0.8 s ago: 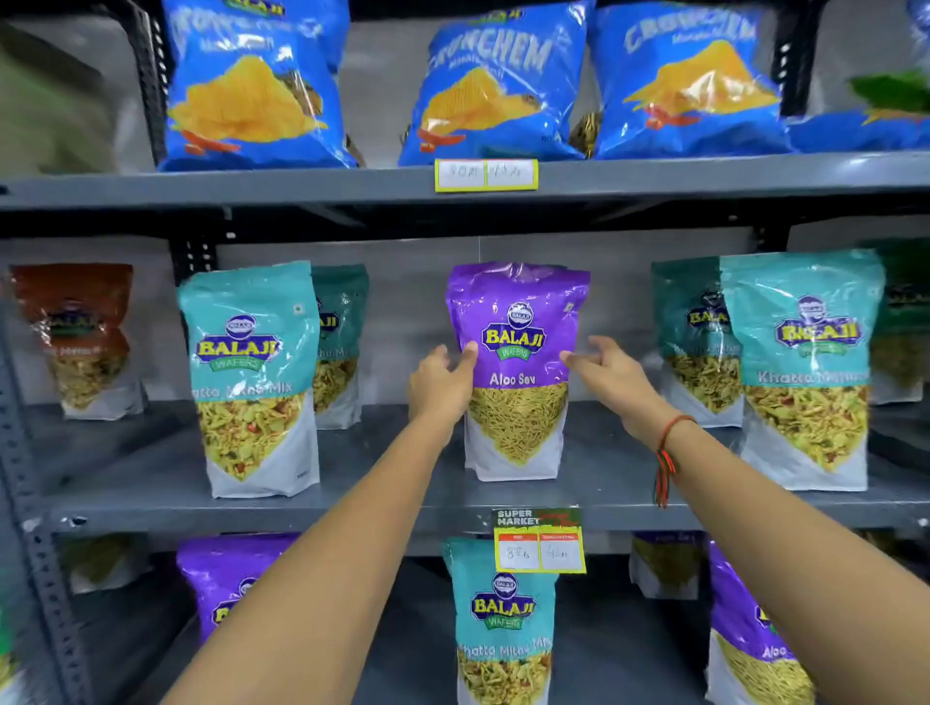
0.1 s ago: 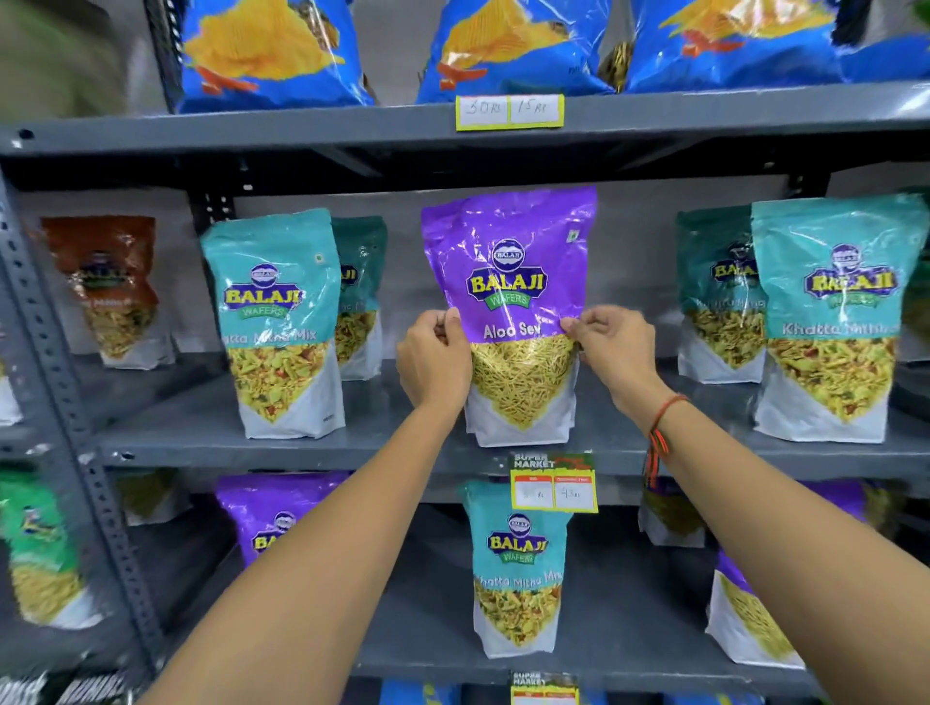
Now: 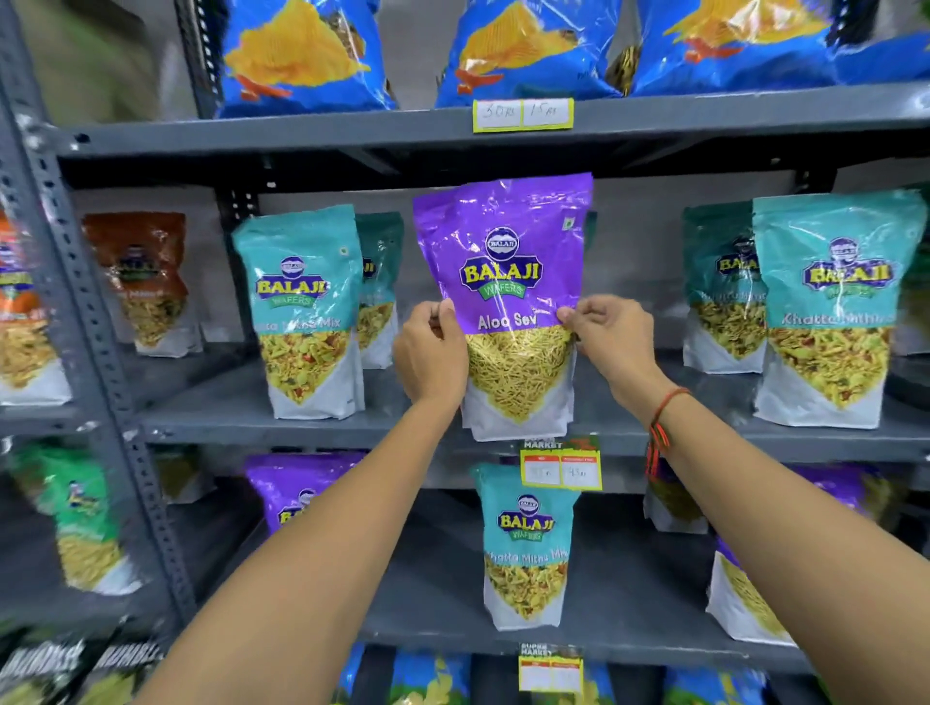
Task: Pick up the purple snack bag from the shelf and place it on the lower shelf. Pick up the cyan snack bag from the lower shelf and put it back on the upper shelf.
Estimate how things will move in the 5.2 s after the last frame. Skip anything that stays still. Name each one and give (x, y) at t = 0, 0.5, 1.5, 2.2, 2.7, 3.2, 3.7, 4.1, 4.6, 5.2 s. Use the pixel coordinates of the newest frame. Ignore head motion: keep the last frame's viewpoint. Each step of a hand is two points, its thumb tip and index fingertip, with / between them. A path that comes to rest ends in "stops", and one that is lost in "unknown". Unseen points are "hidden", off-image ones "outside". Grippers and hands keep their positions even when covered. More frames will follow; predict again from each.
purple Balaji Aloo Sev snack bag: (510, 308) (403, 494) (399, 536) (413, 528) stops
cyan Balaji Khatta Mitha snack bag: (526, 545) (526, 545) (526, 545) (526, 545) (531, 559) (524, 558) (531, 311) (523, 324) (527, 325) (547, 320)
left hand: (441, 299)/(450, 322) (321, 488)/(331, 502) (351, 543)/(356, 555) (502, 539)/(493, 544) (493, 547)/(489, 578) (462, 530)/(466, 543) (478, 276)/(477, 315) (479, 295)/(483, 306) (514, 402)/(490, 382) (517, 380)/(482, 361)
right hand: (559, 305)/(566, 328) (460, 486)/(471, 503) (437, 543)/(440, 564) (571, 544)/(583, 543) (569, 549)/(562, 558) (579, 534)/(583, 561) (581, 285)/(584, 312) (565, 305)/(564, 310) (537, 407)/(548, 370) (554, 363)/(613, 330)

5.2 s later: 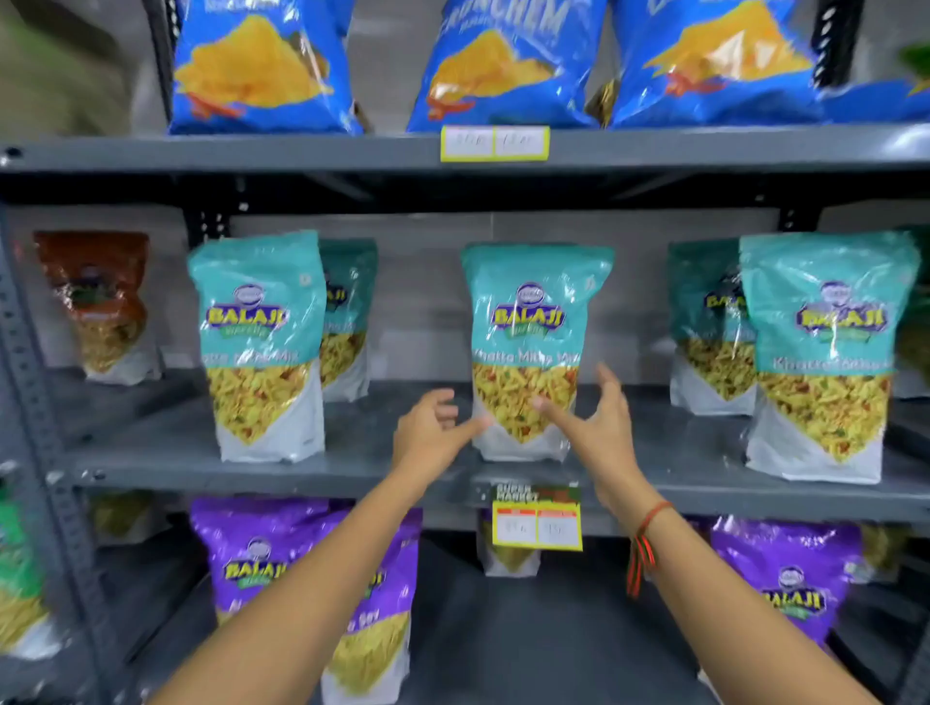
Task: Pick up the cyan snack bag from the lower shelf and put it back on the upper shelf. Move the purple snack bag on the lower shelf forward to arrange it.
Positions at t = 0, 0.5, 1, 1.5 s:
purple Balaji Aloo Sev snack bag: (371, 608) (371, 608) (369, 590) (502, 589)
left hand: (491, 418)/(454, 395) (321, 541)/(315, 548) (360, 665)/(339, 643) (487, 655)/(463, 629)
right hand: (531, 401)/(596, 365) (395, 583)/(401, 567) (389, 676)/(400, 644) (521, 668)/(531, 633)

